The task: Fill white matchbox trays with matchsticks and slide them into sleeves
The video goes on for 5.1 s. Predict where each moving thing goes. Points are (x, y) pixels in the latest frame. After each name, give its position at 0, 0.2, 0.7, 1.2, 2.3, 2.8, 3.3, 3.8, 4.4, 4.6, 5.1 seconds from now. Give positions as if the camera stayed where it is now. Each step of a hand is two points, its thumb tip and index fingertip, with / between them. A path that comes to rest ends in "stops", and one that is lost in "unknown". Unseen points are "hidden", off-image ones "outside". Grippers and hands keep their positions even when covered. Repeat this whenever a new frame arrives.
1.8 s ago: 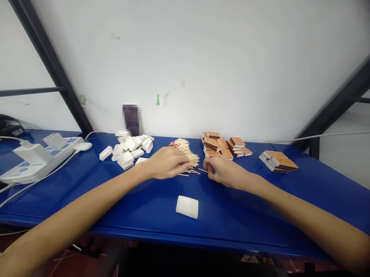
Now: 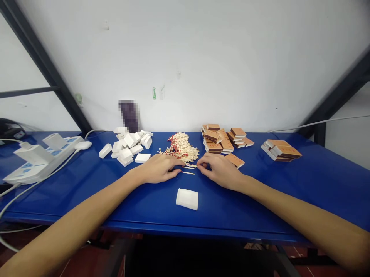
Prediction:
bunch of red-tipped matchsticks: (190, 167) (190, 167) (189, 167) (188, 172) (192, 176) (193, 176) (194, 177) (195, 176) (193, 181) stops
left hand: (179, 171)/(185, 167) (180, 171)/(186, 165) (180, 165)/(185, 165) (181, 163)/(183, 163) (180, 167)/(179, 170) (182, 175)/(185, 175) (184, 178)/(185, 178) (185, 177)/(186, 178) (175, 163)/(178, 165) (171, 163)/(175, 164) (172, 169)/(176, 171)
right hand: (200, 166)/(198, 168) (197, 166)/(197, 168) (195, 167)/(195, 169) (195, 170)/(194, 172) (204, 175)/(196, 176) (205, 175)/(193, 174) (203, 175)/(198, 177) (197, 180)/(196, 177) (195, 183)/(194, 182) (195, 178)/(192, 178) (195, 178)/(185, 172)

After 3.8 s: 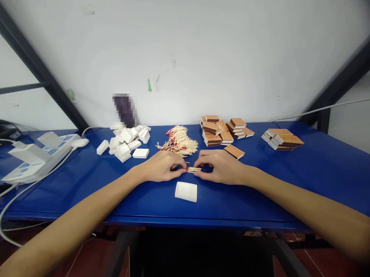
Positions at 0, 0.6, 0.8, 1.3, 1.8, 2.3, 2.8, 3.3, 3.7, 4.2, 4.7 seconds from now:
left hand: (183, 170)/(185, 172) (172, 157)/(176, 158) (168, 157)/(173, 158) (170, 162)/(175, 165) (168, 158)/(176, 158) (168, 159)/(171, 160) (169, 160)/(173, 159) stops
right hand: (196, 173)/(195, 170) (194, 175)/(192, 175) (194, 171)/(190, 171) (193, 171)/(184, 165) (192, 172)/(182, 165) (194, 168)/(185, 160) (192, 167)/(185, 159) (193, 168)/(186, 161) (193, 168)/(186, 162) (193, 169)/(185, 162) (192, 170)/(183, 161)

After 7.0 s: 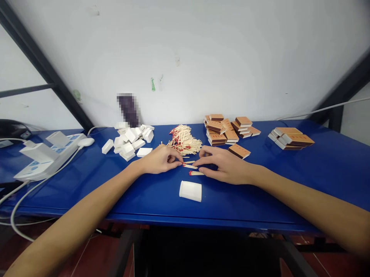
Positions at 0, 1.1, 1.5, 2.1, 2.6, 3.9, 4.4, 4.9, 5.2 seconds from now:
bunch of red-tipped matchsticks: (196, 173) (196, 173) (196, 172) (196, 172) (196, 171) (192, 166) stops
left hand: (180, 164)/(183, 165) (181, 165)/(184, 166) (181, 168)/(185, 167) (181, 168)/(186, 168) (185, 169)/(188, 169) (189, 167)/(189, 167) (186, 167)/(186, 167) (186, 168)/(186, 167) (186, 167)/(190, 167)
right hand: (200, 169)/(193, 169) (201, 176)/(197, 177) (199, 174)/(196, 171) (208, 171)/(199, 170) (207, 171)/(196, 169) (196, 165)/(194, 168) (199, 165)/(193, 166) (196, 166)/(189, 165) (196, 167)/(193, 169)

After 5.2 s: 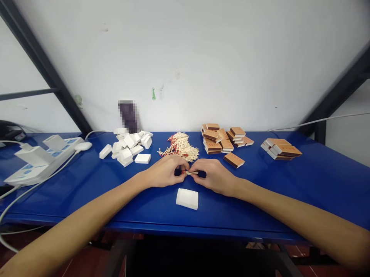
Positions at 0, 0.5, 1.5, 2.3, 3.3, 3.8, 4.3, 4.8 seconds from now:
bunch of red-tipped matchsticks: (190, 173) (190, 173) (194, 174) (189, 186) (187, 196) (190, 197) (191, 197) (189, 194)
left hand: (183, 175)/(187, 174) (182, 177)/(187, 177) (184, 205)/(177, 184) (183, 191)/(181, 186) (186, 176)/(192, 176) (186, 179)/(188, 181) (174, 183)/(181, 183) (173, 180)/(180, 178)
right hand: (193, 174)/(190, 176) (191, 175)/(189, 175) (198, 176)/(195, 178) (198, 188)/(197, 193) (192, 197)/(192, 203) (199, 199)/(191, 201) (205, 204)/(206, 201) (202, 199)/(201, 202)

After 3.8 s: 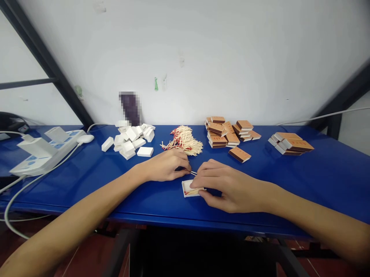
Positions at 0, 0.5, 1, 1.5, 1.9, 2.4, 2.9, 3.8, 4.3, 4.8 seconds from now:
left hand: (189, 172)/(192, 175) (177, 176)/(184, 177) (176, 174)/(183, 171) (183, 185)/(189, 180) (187, 182)/(188, 177) (187, 188)/(190, 180) (191, 194)/(197, 184) (191, 196)/(210, 189) (185, 166)/(189, 166) (173, 156)/(176, 157)
right hand: (203, 193)/(195, 194) (209, 197)/(210, 195) (206, 192)/(205, 195) (203, 193)/(208, 188) (204, 190)/(209, 190) (204, 190)/(203, 191) (203, 190)/(203, 191) (203, 190)/(208, 183) (208, 193)/(206, 185) (198, 166)/(188, 163)

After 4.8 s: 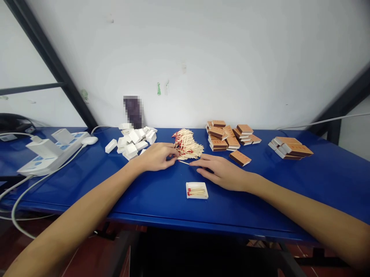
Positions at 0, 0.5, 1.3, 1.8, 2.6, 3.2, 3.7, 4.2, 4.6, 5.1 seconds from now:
small bunch of red-tipped matchsticks: (184, 162) (184, 163) (188, 169) stops
left hand: (175, 158)/(178, 159) (176, 163)/(179, 165) (180, 171)/(180, 169) (172, 158)/(175, 159) (173, 159)/(174, 161) (173, 160)/(175, 161) (174, 162)/(175, 164) (171, 164)/(175, 166) (180, 168)/(182, 170) (181, 173)/(183, 171)
right hand: (199, 169)/(190, 166) (191, 166)/(184, 163) (192, 170)/(190, 171) (195, 168)/(194, 169) (195, 167)/(196, 170) (196, 168)/(194, 168) (197, 165)/(190, 169) (193, 170)/(188, 171) stops

